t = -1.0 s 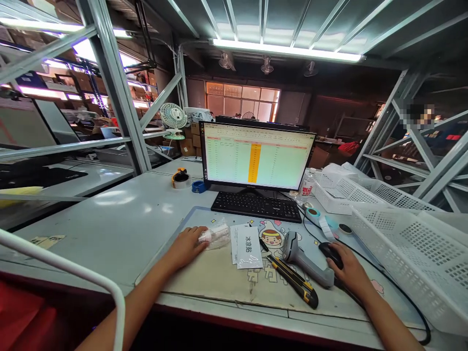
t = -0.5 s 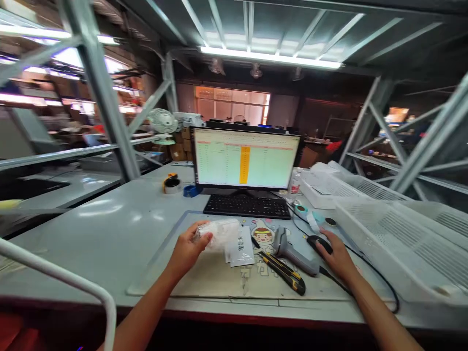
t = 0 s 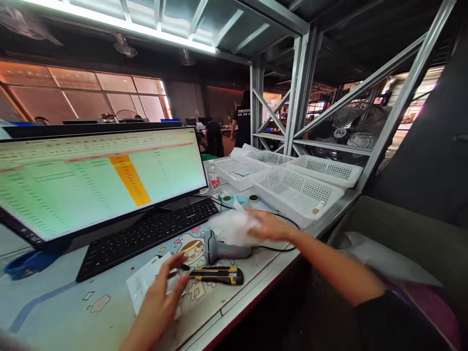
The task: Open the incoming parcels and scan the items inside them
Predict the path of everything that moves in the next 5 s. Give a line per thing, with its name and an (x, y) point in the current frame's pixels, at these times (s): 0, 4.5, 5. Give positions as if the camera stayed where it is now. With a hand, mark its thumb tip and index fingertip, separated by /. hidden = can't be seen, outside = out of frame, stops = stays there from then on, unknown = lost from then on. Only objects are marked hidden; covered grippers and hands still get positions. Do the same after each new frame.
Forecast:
blue plastic mailer: hidden outside (118, 342)
grey barcode scanner: (223, 250) (199, 278) (184, 276)
left hand: (186, 274)/(184, 258) outside outside/(182, 323)
right hand: (256, 207)/(256, 201) (237, 251)/(242, 230) (228, 253)/(231, 244)

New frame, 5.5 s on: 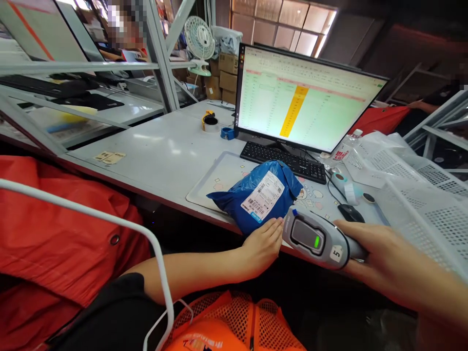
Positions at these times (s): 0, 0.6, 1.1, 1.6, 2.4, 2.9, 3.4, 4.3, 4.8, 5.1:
blue plastic mailer: (259, 198) (253, 204) (246, 201) (248, 201) (232, 186) (232, 184) (231, 174) (229, 189) stops
grey barcode scanner: (320, 240) (326, 204) (328, 208) stops
yellow and black utility knife: (309, 224) (309, 224) (309, 224) (309, 224) (253, 198) (273, 188) (302, 211) (314, 223) stops
left hand: (280, 253)/(284, 237) (249, 246)/(267, 200) (233, 231)/(256, 198) (230, 222)/(251, 197) (210, 173)/(204, 189) (207, 170)/(200, 187) (216, 172)/(214, 156) (238, 180)/(233, 168) (233, 180)/(229, 170) (233, 174)/(232, 174)
right hand: (336, 248)/(335, 230) (324, 215)/(332, 206) (308, 176)/(307, 171) (301, 173)/(298, 169) (257, 208)/(250, 189) (293, 194)/(272, 181) (301, 212)/(306, 205) (239, 195)/(234, 191) stops

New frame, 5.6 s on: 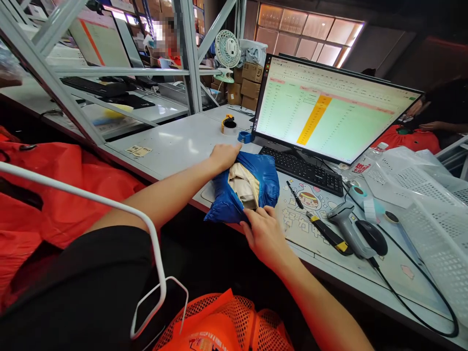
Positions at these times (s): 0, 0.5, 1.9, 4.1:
blue plastic mailer: (244, 187) (245, 208) (262, 236) (262, 236)
yellow garment in frosted bag: hidden hidden (250, 172) (224, 189)
yellow garment in frosted bag: hidden hidden (245, 204) (244, 220)
left hand: (232, 152)/(236, 148) (239, 163)/(241, 154) (246, 180)/(237, 160) (216, 216)/(214, 186)
right hand: (242, 221)/(240, 216) (259, 227)/(262, 223) (260, 195)/(264, 178) (255, 178)/(261, 172)

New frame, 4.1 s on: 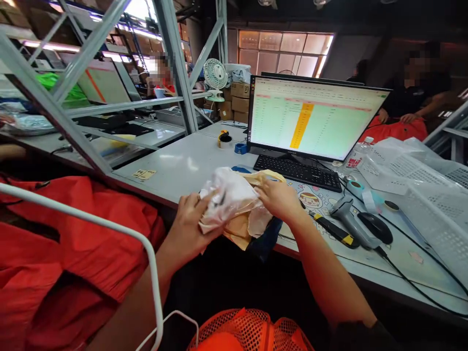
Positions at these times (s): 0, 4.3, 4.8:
yellow garment in frosted bag: (229, 198) (226, 186) (222, 187)
yellow garment in frosted bag: (250, 223) (272, 221) (267, 230)
left hand: (225, 223)/(220, 195) (282, 263)/(285, 255) (201, 176)/(187, 177)

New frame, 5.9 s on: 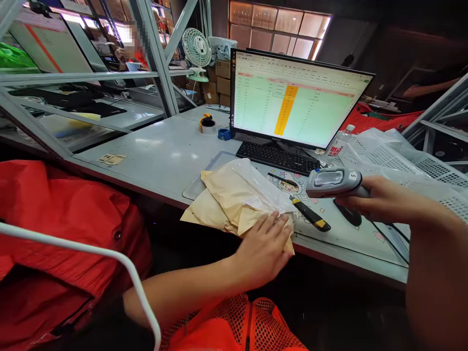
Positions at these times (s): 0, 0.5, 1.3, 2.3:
grey barcode scanner: (317, 189) (300, 187) (291, 185) hidden
left hand: (285, 240)/(286, 220) (254, 222)/(250, 194) (253, 223)/(246, 191) (219, 221)/(241, 201)

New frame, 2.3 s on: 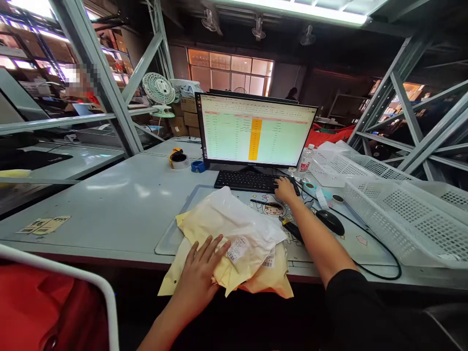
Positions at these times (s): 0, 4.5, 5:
left hand: (206, 274)/(228, 242) (229, 243)/(204, 210) (224, 243)/(202, 211)

